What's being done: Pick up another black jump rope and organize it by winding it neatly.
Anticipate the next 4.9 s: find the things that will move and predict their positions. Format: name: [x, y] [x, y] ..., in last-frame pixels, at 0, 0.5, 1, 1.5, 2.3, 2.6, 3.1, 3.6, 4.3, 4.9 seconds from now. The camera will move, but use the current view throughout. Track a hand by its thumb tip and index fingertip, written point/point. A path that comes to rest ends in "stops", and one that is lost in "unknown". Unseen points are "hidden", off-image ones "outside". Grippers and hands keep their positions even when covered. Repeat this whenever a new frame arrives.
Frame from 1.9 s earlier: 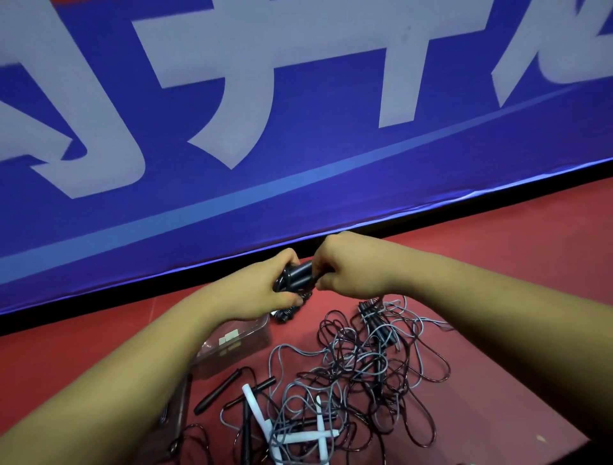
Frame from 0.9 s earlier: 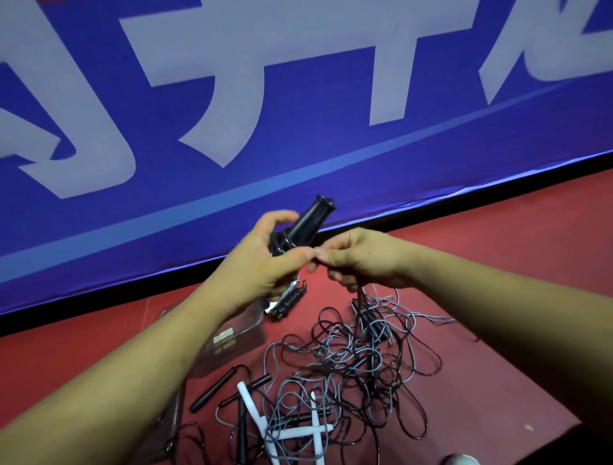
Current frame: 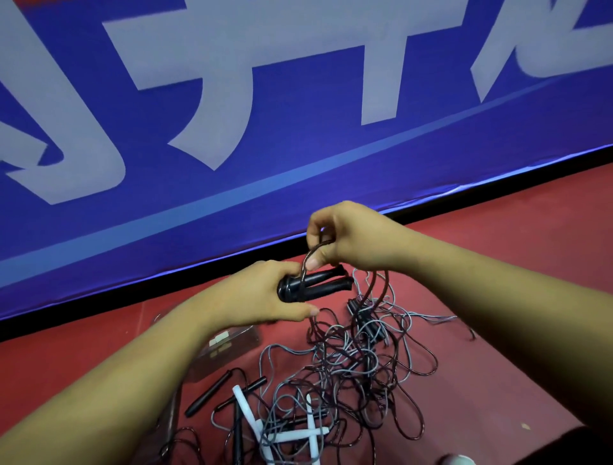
black jump rope: [305, 287] [302, 255] [261, 249] [298, 285] [263, 238] [273, 263] [310, 275] [257, 237] [300, 282] [268, 248]
left hand: [324, 314]/[306, 295] [318, 274]/[315, 227] [263, 270]/[253, 254] [315, 307]/[285, 293] [280, 256]/[264, 242] [273, 282]/[274, 260] [327, 300]/[316, 278] [277, 253]/[259, 237] [316, 303]/[300, 286] [283, 267]/[271, 239]
right hand: [302, 265]/[312, 251] [324, 258]/[326, 267] [288, 279]/[297, 292] [295, 253]/[301, 254] [284, 264]/[293, 285] [287, 271]/[293, 273] [320, 266]/[317, 267] [293, 268]/[298, 287] [306, 260]/[314, 255] [291, 272]/[311, 286]

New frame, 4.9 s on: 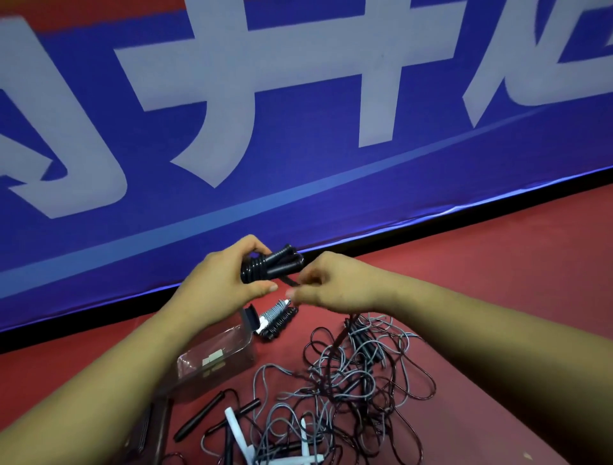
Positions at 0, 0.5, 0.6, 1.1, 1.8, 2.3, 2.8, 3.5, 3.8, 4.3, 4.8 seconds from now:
black jump rope: [264, 267] [297, 307] [299, 307] [290, 271] [288, 302] [296, 276] [256, 249] [284, 304] [266, 262] [255, 262] [276, 303]
left hand: [279, 286]/[268, 258] [316, 329]/[298, 301] [315, 329]/[299, 305] [313, 287]/[312, 245] [296, 319]/[293, 294] [322, 290]/[311, 264] [279, 257]/[266, 241] [306, 323]/[294, 310] [296, 268]/[287, 268] [281, 265]/[272, 241] [285, 314]/[289, 287]
right hand: [287, 291]/[307, 306] [293, 298]/[305, 274] [301, 294]/[314, 275] [314, 274]/[313, 288] [302, 279]/[302, 286] [314, 257]/[323, 273] [294, 287]/[303, 290] [292, 284]/[299, 286] [295, 253]/[293, 263] [298, 270]/[301, 284] [294, 296]/[303, 296]

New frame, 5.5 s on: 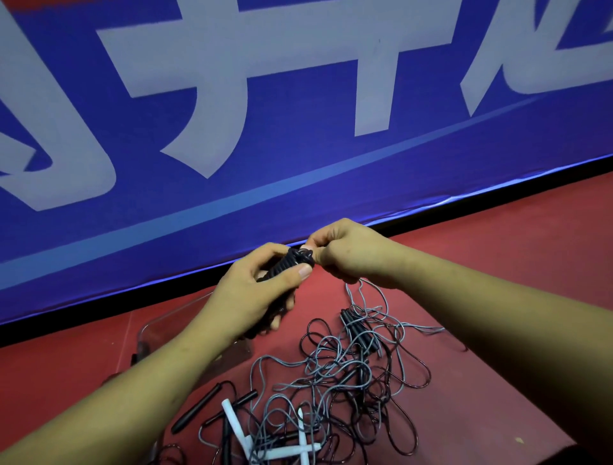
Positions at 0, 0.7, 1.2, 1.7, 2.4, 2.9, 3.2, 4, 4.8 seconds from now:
black jump rope: [283, 271] [275, 290] [267, 288] [262, 295] [270, 289] [264, 287] [254, 280] [251, 285] [261, 284]
left hand: [309, 265]/[303, 265] [281, 232]/[310, 251] [272, 234]/[303, 252] [274, 240]/[300, 260] [285, 243]/[306, 257] [280, 236]/[302, 256] [271, 230]/[294, 251] [267, 230]/[294, 242] [275, 230]/[293, 246]
right hand: [311, 255]/[310, 264] [299, 238]/[283, 231] [289, 239]/[278, 232] [283, 245]/[293, 252] [295, 235]/[311, 242] [298, 238]/[302, 240] [291, 239]/[293, 241] [288, 224]/[279, 221] [293, 237]/[278, 210]

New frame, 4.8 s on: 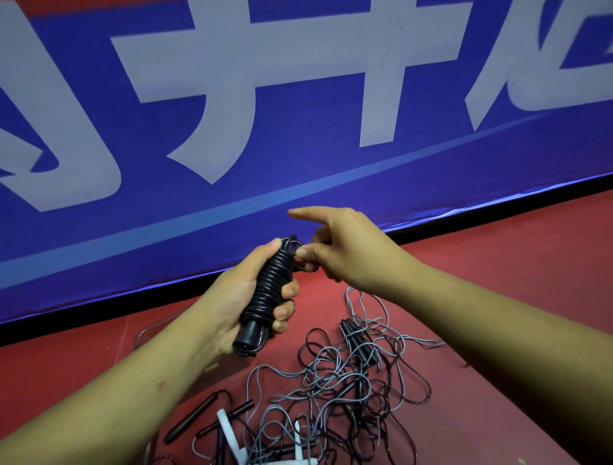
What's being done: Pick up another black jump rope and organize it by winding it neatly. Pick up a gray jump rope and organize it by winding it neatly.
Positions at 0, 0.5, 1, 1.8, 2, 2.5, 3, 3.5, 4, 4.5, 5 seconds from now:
black jump rope: [266, 294] [275, 286] [271, 303] [281, 303] [284, 319] [281, 315] [284, 336] stops
gray jump rope with black handles: [285, 394] [285, 394] [285, 394] [285, 394] [285, 394] [285, 394] [295, 381] [287, 328] [298, 315] [273, 354] [299, 315]
right hand: [298, 247]/[284, 220] [296, 236]/[306, 238] [303, 244]/[303, 251] [316, 276]/[317, 278] [304, 301]/[307, 306] [296, 312]/[295, 312] [323, 357]/[323, 353] [330, 322]/[319, 299] [346, 201]/[357, 215] [359, 276]/[346, 223] [356, 196]/[360, 221]

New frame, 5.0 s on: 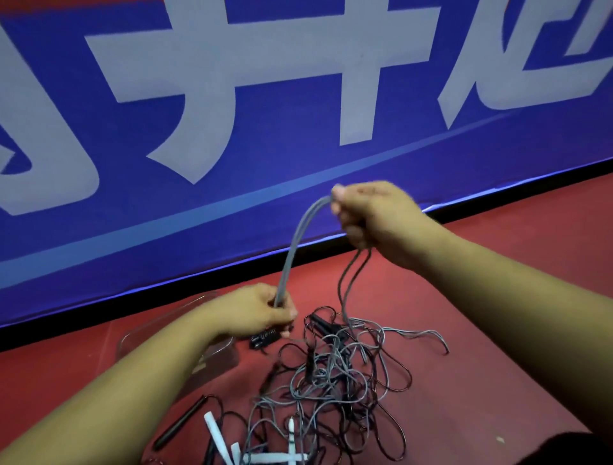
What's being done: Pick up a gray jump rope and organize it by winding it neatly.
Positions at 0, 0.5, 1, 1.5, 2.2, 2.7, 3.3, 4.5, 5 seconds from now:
gray jump rope with black handles: [280, 302] [266, 333] [270, 315] [287, 294] [299, 295] [300, 277] [231, 233] [245, 259] [292, 274]
left hand: [298, 313]/[292, 322] [301, 275]/[303, 289] [292, 277]/[285, 291] [308, 302]/[310, 301] [320, 315]/[321, 306] [321, 290]/[327, 297] [251, 223]/[259, 240] [260, 277]/[253, 275] unknown
right hand: [333, 189]/[337, 212] [319, 279]/[303, 259] [340, 209]/[337, 221] [368, 246]/[370, 213] [321, 249]/[318, 263] [323, 233]/[315, 249] [303, 250]/[303, 272] [308, 275]/[320, 282] [336, 249]/[345, 258]

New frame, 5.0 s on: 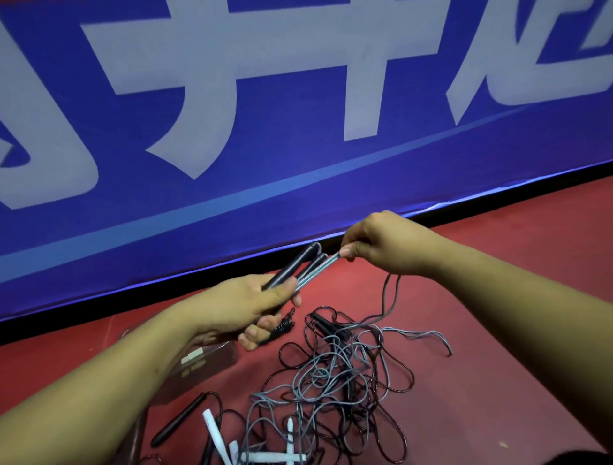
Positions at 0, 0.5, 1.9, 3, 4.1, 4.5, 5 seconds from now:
gray jump rope with black handles: [290, 274] [328, 313] [303, 308] [265, 270] [320, 294] [287, 252] [277, 273]
right hand: [338, 248]/[346, 258] [322, 257]/[334, 258] [279, 264]/[284, 265] [293, 273]/[295, 279] [322, 290]/[318, 285] [310, 277]/[306, 292] [306, 290]/[317, 293]

